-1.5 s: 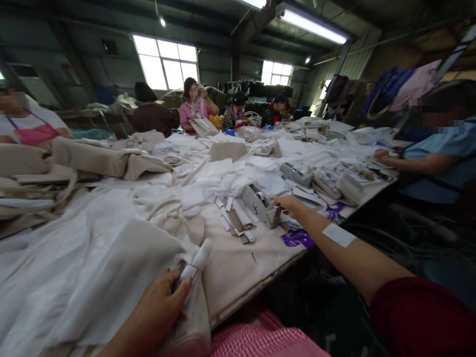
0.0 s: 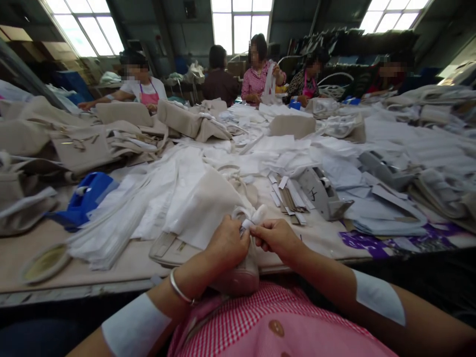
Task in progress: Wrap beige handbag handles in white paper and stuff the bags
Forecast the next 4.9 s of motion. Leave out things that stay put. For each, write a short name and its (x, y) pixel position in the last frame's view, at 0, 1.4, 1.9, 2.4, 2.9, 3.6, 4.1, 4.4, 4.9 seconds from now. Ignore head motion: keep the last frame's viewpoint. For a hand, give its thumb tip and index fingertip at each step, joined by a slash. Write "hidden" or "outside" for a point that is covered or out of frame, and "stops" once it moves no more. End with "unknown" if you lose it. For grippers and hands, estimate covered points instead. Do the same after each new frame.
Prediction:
beige handbag with white-wrapped straps: (216, 233) (228, 231) (219, 223) (212, 215) (222, 239) (224, 242) (252, 240) (247, 238) (257, 250)
left hand: (246, 230)/(243, 235) (256, 228)/(255, 244) unknown

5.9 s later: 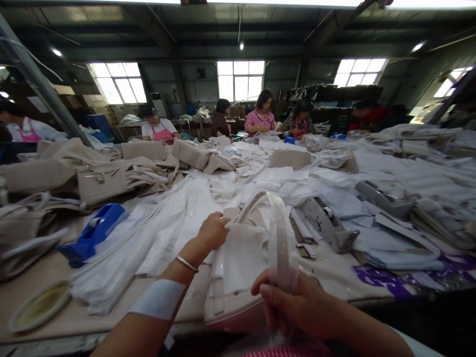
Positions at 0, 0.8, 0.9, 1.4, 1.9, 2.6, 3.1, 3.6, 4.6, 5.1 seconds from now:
beige handbag with white-wrapped straps: (249, 278) (256, 305) (261, 308) (248, 295) (244, 283) (248, 268) (258, 227) (252, 267) (264, 302) (261, 284)
left hand: (230, 228)/(233, 222) (237, 200)/(246, 204) (253, 222)/(264, 232) (253, 238)/(253, 253) (242, 237)/(251, 242) (259, 242)/(253, 249) unknown
right hand: (259, 283)/(255, 294) (250, 259)/(245, 268) (251, 251)/(244, 264) (242, 242)/(238, 266) (257, 231)/(247, 256) (254, 249)/(252, 249) (243, 250)/(245, 242) (242, 248)/(246, 253) (245, 254)/(245, 263) (241, 250)/(250, 256)

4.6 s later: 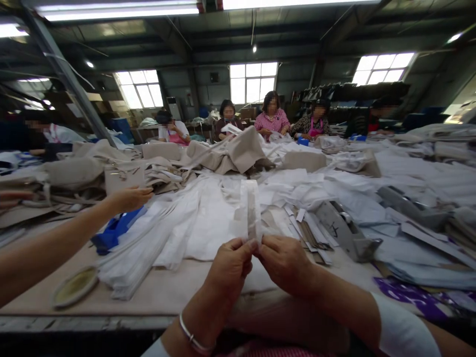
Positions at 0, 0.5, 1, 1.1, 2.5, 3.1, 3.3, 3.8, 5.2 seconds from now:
beige handbag with white-wrapped straps: (279, 302) (277, 284) (274, 290) (275, 293) (274, 284) (271, 274) (270, 270) (273, 273) (291, 292)
left hand: (257, 241)/(252, 250) (262, 255)/(260, 262) (261, 255)/(264, 257) (260, 261)/(263, 261) (251, 241)/(243, 251) (249, 246)/(243, 252) (243, 243)/(242, 249) (238, 228)/(236, 240) (260, 271)/(256, 274)
right hand: (259, 253)/(259, 262) (256, 248)/(265, 256) (259, 239)/(268, 248) (256, 243)/(263, 248) (247, 233)/(254, 239) (249, 233)/(254, 239) (245, 233)/(253, 238) (250, 226)/(257, 230) (259, 247)/(264, 254)

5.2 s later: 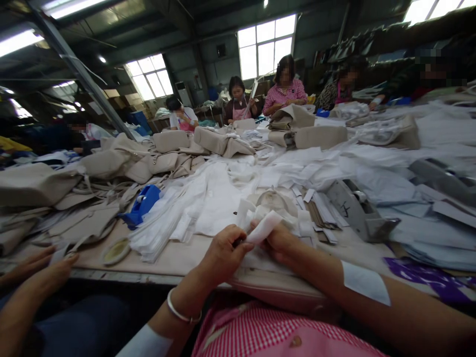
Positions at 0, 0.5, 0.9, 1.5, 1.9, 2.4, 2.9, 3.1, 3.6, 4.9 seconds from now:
beige handbag with white-wrapped straps: (279, 263) (279, 272) (277, 266) (274, 267) (271, 263) (273, 263) (271, 263) (272, 264) (272, 257) (264, 255)
left hand: (250, 245)/(246, 247) (248, 250)/(244, 232) (249, 247)/(250, 246) (247, 248)/(254, 243) (247, 249)/(249, 253) (253, 256)/(253, 253) (255, 250)/(257, 253) (252, 251)/(252, 257) (250, 238)/(244, 252) (242, 237)/(237, 250)
right hand: (252, 224)/(257, 230) (250, 244)/(253, 251) (248, 243)/(250, 250) (246, 244)/(248, 254) (268, 244)/(273, 252) (251, 243)/(245, 242) (255, 248)/(243, 240) (267, 250)/(250, 229) (261, 230)/(252, 220) (332, 212)/(328, 217)

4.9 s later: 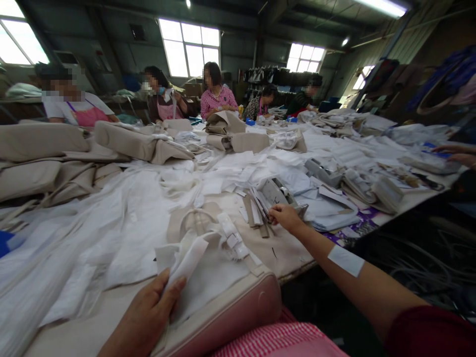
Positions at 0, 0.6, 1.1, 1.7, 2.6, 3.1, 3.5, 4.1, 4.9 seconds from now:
brown and white cardboard strip: hidden hidden hidden hidden hidden hidden (247, 205) (251, 230) (281, 266)
right hand: (270, 212)/(268, 217) (252, 220)/(253, 220) (276, 214)/(274, 216) (259, 218)/(254, 213) (255, 226)/(251, 219) (255, 227)/(251, 219) (256, 227)/(253, 224) (254, 212)/(254, 206) (281, 250)/(274, 242)

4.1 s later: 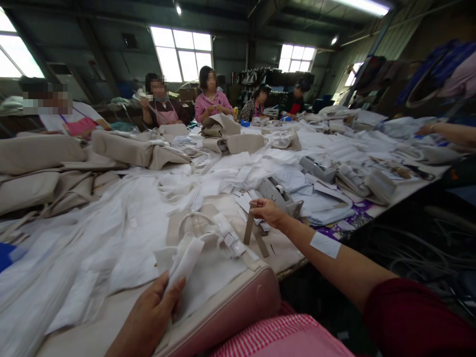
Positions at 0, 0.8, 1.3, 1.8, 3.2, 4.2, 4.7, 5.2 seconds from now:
beige handbag with white-wrapped straps: (212, 278) (212, 281) (210, 284) (207, 287) hidden hidden hidden (217, 285)
brown and white cardboard strip: (248, 228) (278, 261) (274, 248) (195, 250) hidden hidden hidden (172, 261)
right hand: (250, 210)/(250, 205) (278, 246)/(271, 239) (281, 252)/(283, 249) (213, 259)/(198, 253) unknown

